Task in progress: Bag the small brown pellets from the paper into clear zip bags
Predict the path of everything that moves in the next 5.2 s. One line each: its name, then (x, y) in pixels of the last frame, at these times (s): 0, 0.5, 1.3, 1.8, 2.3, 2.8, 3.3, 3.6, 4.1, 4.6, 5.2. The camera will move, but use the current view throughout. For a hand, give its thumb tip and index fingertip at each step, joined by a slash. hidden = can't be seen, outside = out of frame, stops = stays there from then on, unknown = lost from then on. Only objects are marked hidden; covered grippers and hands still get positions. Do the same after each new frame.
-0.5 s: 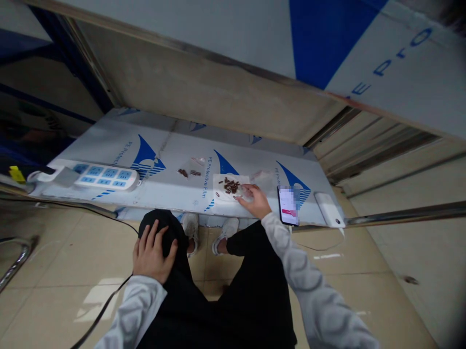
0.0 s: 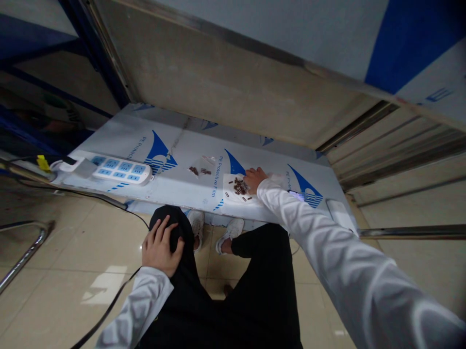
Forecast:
small clear zip bag: (246, 181) (271, 176) (272, 180) hidden hidden hidden hidden hidden hidden hidden hidden
small clear zip bag: (196, 168) (196, 168) (196, 168) (196, 168) (196, 168) (196, 168) (201, 169) (207, 168) (225, 252) (224, 250) (228, 251)
left hand: (178, 237)/(177, 224) (178, 236)/(176, 224) (179, 235)/(177, 224) (179, 235)/(177, 224) (177, 237)/(177, 225) (175, 236)/(177, 224) (176, 236)/(177, 225) (174, 235)/(175, 225) (232, 256)/(225, 257) (224, 254)/(228, 251) (234, 256)/(231, 255)
right hand: (250, 191)/(245, 184) (269, 181)/(270, 165) (279, 176)/(282, 168) (267, 183)/(274, 176) (204, 175)/(204, 172) (208, 169)/(206, 169) (206, 170)/(208, 169) (205, 171)/(207, 172) (232, 270)/(226, 253) (231, 276)/(227, 255) (235, 263)/(230, 250)

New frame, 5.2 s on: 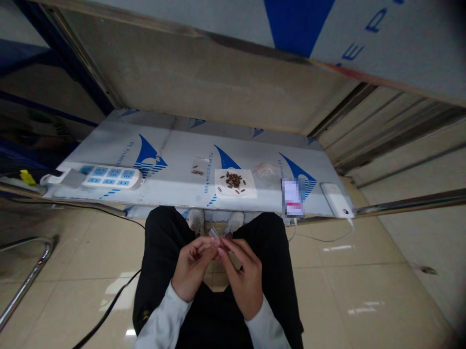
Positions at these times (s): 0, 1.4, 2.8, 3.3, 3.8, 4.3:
small clear zip bag: (216, 242) (210, 256) (221, 260) (218, 252) (243, 181) hidden
left hand: (220, 246)/(220, 246) (210, 255)/(209, 260) (205, 261)/(198, 269) (204, 252)/(202, 256) (174, 233)/(167, 220) (174, 233)/(166, 218)
right hand: (223, 253)/(218, 241) (218, 256)/(216, 259) (205, 286)/(212, 249) (210, 262)/(215, 240) (239, 188)/(243, 178) (237, 180)/(236, 177)

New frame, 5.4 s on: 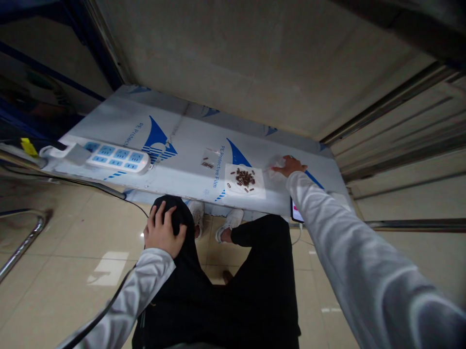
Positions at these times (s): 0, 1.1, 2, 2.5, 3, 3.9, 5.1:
small clear zip bag: (210, 159) (223, 196) (228, 275) (231, 277) (249, 252) (243, 169) (285, 165)
left hand: (182, 222)/(175, 208) (188, 226)/(188, 221) (235, 271)/(230, 272) (230, 276)/(224, 286) (203, 237)/(199, 237) (181, 227)/(179, 215) (181, 226)/(179, 214)
right hand: (273, 168)/(284, 159) (219, 195)/(221, 199) (233, 273)/(227, 278) (237, 290)/(236, 258) (246, 263)/(254, 239) (247, 173)/(245, 173) (280, 170)/(290, 152)

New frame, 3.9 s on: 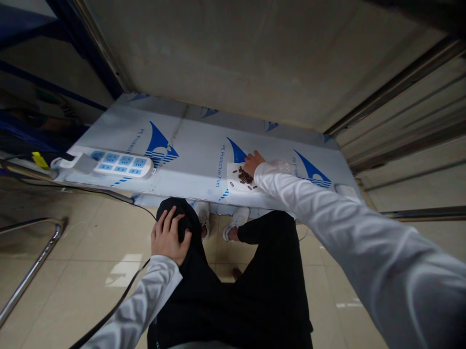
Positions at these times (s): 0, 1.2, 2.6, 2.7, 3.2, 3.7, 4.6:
small clear zip bag: (245, 167) (287, 160) hidden hidden hidden hidden hidden
white paper with brown pellets: (244, 178) (244, 178) (244, 178) (244, 178) (254, 177) (252, 178) (251, 181)
left hand: (186, 228)/(183, 216) (186, 227)/(183, 216) (187, 228)/(183, 216) (201, 227)/(198, 213) (245, 195)/(241, 177) (242, 192)/(237, 173) (198, 225)/(187, 204)
right hand: (249, 171)/(246, 171) (282, 165)/(290, 146) (272, 172)/(280, 165) (272, 172)/(280, 166) (272, 171)/(280, 164) (276, 172)/(278, 165) (272, 169)/(280, 164)

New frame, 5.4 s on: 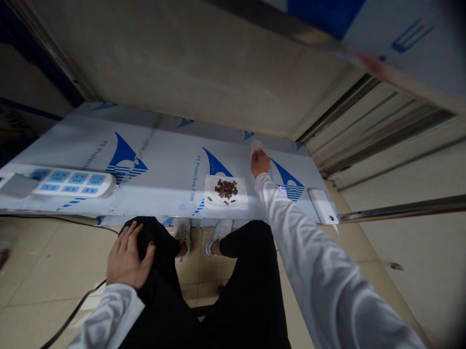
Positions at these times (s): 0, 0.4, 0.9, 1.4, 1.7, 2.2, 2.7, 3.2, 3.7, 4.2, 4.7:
pile of empty clear zip bags: (199, 172) (167, 171) stops
small clear zip bag: hidden hidden hidden (176, 179) (183, 183) (238, 229) (240, 249) (241, 261) (256, 290) (226, 226) (215, 173)
left hand: (152, 241)/(142, 223) (148, 243)/(141, 225) (147, 241)/(143, 225) (151, 241)/(146, 224) (169, 231)/(171, 230) (245, 220)/(238, 219) (242, 244)/(238, 245) (235, 267)/(231, 280) (264, 329)/(263, 279) (233, 229)/(230, 221) (222, 171)/(218, 166)

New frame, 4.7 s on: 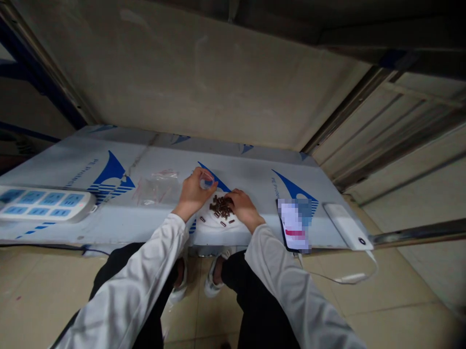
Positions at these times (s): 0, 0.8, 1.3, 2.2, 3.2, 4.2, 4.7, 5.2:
small clear zip bag: (207, 185) (214, 200) (208, 198) (202, 196) (214, 203) (213, 209) (218, 207) (223, 211)
left hand: (215, 184)/(209, 178) (221, 201)/(218, 192) (217, 199)/(214, 190) (211, 193)/(206, 188) (220, 201)/(217, 193) (219, 191)/(216, 197) (220, 197)/(218, 199) (226, 197)/(227, 203)
right hand: (230, 202)/(223, 199) (214, 191)/(213, 185) (211, 194)/(207, 190) (226, 219)/(225, 218) (215, 201)/(211, 198) (220, 193)/(221, 197) (224, 196)/(224, 199) (230, 197)/(229, 202)

